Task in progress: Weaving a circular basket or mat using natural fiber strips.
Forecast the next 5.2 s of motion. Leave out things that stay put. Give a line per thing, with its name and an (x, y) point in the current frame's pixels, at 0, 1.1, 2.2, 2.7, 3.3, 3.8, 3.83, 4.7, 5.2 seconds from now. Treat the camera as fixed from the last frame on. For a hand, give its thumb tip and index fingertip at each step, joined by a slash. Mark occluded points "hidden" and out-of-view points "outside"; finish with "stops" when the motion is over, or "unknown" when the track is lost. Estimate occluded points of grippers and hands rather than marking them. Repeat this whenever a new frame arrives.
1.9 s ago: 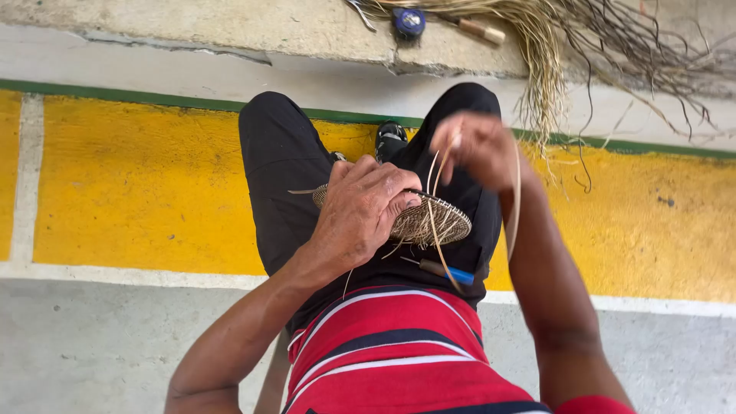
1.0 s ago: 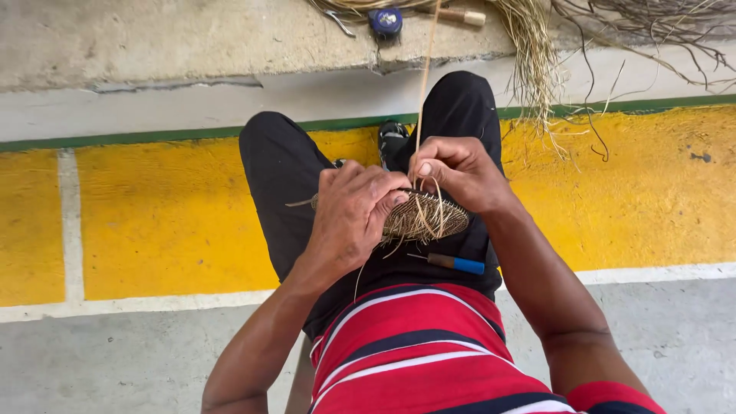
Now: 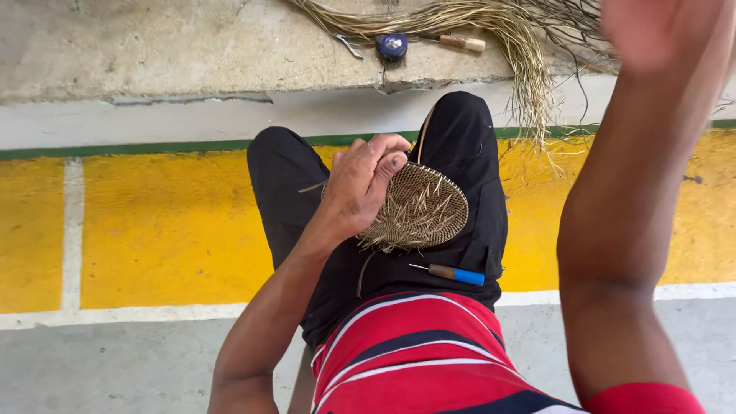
round woven fiber mat: (403, 207) (393, 210) (391, 219) (396, 213) (399, 217) (405, 215) (404, 216) (390, 218) (392, 210)
long pale fiber strip: hidden (412, 132) (494, 208) (431, 147) (425, 157) (411, 140) (406, 137) (412, 130) (413, 122)
left hand: (405, 159)/(407, 150) (405, 164)/(402, 161) (417, 203)/(410, 189) (414, 197)/(418, 180) (417, 188)/(423, 175) (417, 190)/(423, 181) (417, 190)/(423, 181) (419, 159)/(412, 172) (408, 168)/(407, 164)

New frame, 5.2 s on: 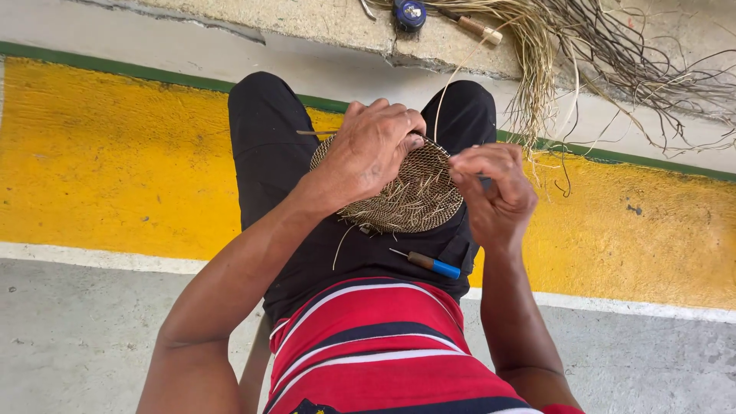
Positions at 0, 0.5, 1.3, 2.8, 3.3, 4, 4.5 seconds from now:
round woven fiber mat: (393, 184) (391, 185) (397, 191) (406, 197) (410, 202) (403, 200) (400, 193)
long pale fiber strip: (443, 95) (443, 98) (441, 113) (426, 108) (426, 111) (412, 113) (457, 110)
left hand: (423, 143)/(420, 139) (419, 147)/(419, 142) (422, 169)/(419, 162) (424, 170)/(421, 166) (424, 174)/(422, 166) (422, 167)/(423, 165) (421, 152)/(430, 146)
right hand: (447, 173)/(459, 170) (445, 162)/(457, 162) (437, 174)/(445, 164) (431, 98)/(409, 127) (437, 122)/(424, 143) (430, 23)/(428, 45) (628, 57)/(673, 34)

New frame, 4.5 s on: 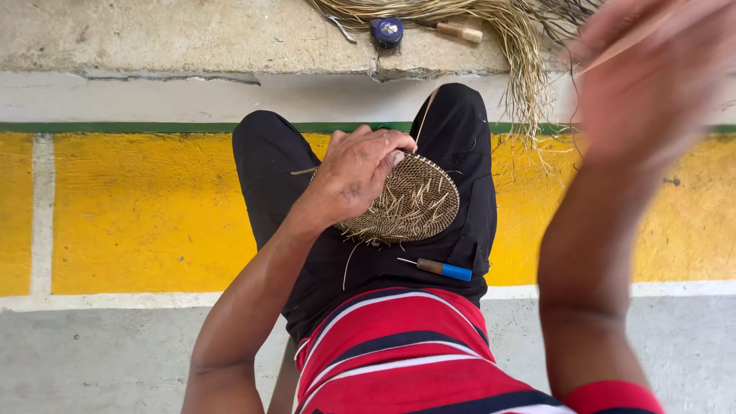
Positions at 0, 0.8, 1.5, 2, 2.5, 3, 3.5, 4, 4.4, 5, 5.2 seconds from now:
round woven fiber mat: (391, 197) (385, 199) (390, 211) (391, 207) (390, 214) (397, 210) (396, 215) (380, 194) (375, 194) (377, 200) (371, 214)
long pale fiber strip: (427, 110) (430, 105) (419, 245) (423, 149) (417, 143) (415, 154) (387, 125) (235, 135) (341, 101) (346, 118) (368, 143)
left hand: (403, 156)/(412, 148) (395, 162)/(411, 142) (396, 194)/(418, 151) (400, 192)/(422, 152) (401, 203)/(426, 186) (399, 191)/(425, 175) (401, 190)/(416, 181) (380, 150)/(378, 102) (319, 154)/(323, 140) (327, 140)/(340, 132) (340, 133)/(346, 130)
right hand: (575, 30)/(611, 0) (418, 164)/(420, 162) (419, 182)/(412, 174) (430, 129)/(423, 129) (432, 83)/(437, 110) (414, 117)/(417, 142) (383, 50)/(396, 77) (395, 150)/(387, 133) (406, 150)/(394, 136) (400, 163)/(381, 142) (402, 178)/(382, 158)

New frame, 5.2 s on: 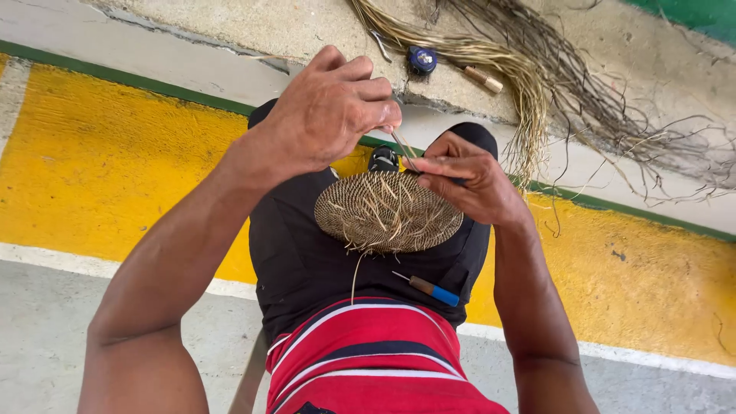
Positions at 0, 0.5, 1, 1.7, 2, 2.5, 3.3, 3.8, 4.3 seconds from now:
round woven fiber mat: (389, 212) (397, 217) (405, 212) (409, 197) (402, 198) (393, 206) (396, 198) (394, 199) (404, 197)
long pale fiber strip: (406, 143) (424, 136) (443, 129) (444, 146) (427, 134) (424, 122) (418, 104) (433, 117) (451, 133)
left hand: (386, 124)/(391, 123) (374, 127)/(382, 134) (388, 138)/(395, 141) (389, 120)/(388, 126) (396, 138)/(384, 127) (391, 160)/(411, 157) (415, 154)/(409, 151) (419, 149)/(410, 152) (421, 160)/(418, 153)
right hand: (423, 186)/(413, 161) (418, 195)/(405, 166) (417, 189)/(407, 167) (465, 189)/(473, 154) (450, 192)/(448, 170) (450, 195)/(439, 179) (444, 124)/(437, 131) unknown

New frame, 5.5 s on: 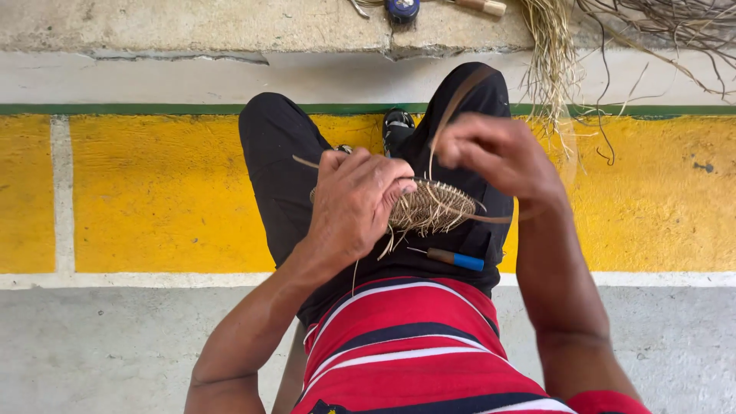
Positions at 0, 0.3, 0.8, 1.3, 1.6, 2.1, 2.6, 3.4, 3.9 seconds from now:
round woven fiber mat: (400, 205) (408, 205) (407, 206) (413, 212) (416, 201) (414, 203) (406, 194) (389, 191) (389, 190)
long pale fiber strip: (436, 144) (474, 249) (420, 152) (427, 114) (440, 102) (389, 113) (400, 102) (424, 77) (419, 78)
left hand: (414, 186)/(410, 174) (418, 197)/(414, 178) (410, 188)/(413, 173) (419, 197)/(422, 186) (417, 175)/(419, 165) (411, 174)/(416, 163) (405, 149)/(419, 137) (400, 143)/(411, 125) (401, 145)/(408, 128)
right hand: (437, 170)/(431, 152) (432, 188)/(417, 180) (439, 112)/(430, 118) (448, 49)/(438, 72) (431, 135)/(414, 152) (381, 13)/(394, 40) unknown

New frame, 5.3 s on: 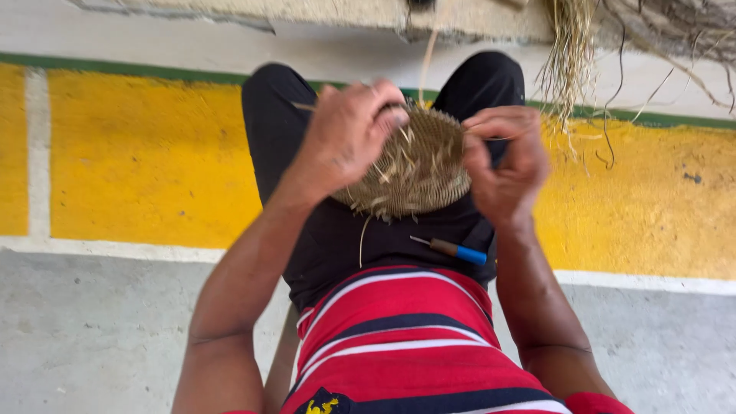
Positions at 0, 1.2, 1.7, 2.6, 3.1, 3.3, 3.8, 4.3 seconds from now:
round woven fiber mat: (400, 161) (410, 140) (409, 140) (393, 132) (402, 135) (403, 138) stops
long pale fiber strip: (428, 58) (402, 69) (395, 73) (412, 62) (406, 59) (409, 67) (400, 62) (401, 65)
blue-handled awl: (455, 250) (445, 187) (439, 189) (446, 165) (442, 172) (438, 182) stops
left hand: (406, 114)/(397, 107) (417, 151)/(407, 131) (415, 154)/(408, 136) (349, 144)/(326, 135) (416, 144)/(399, 125) (414, 146)/(396, 128) stops
right hand: (468, 136)/(477, 135) (434, 189)/(437, 161) (428, 189)/(432, 160) (443, 163)/(437, 133) (443, 176)/(434, 143) (437, 186)/(430, 148) (431, 189)/(432, 158) (429, 186)/(425, 148)

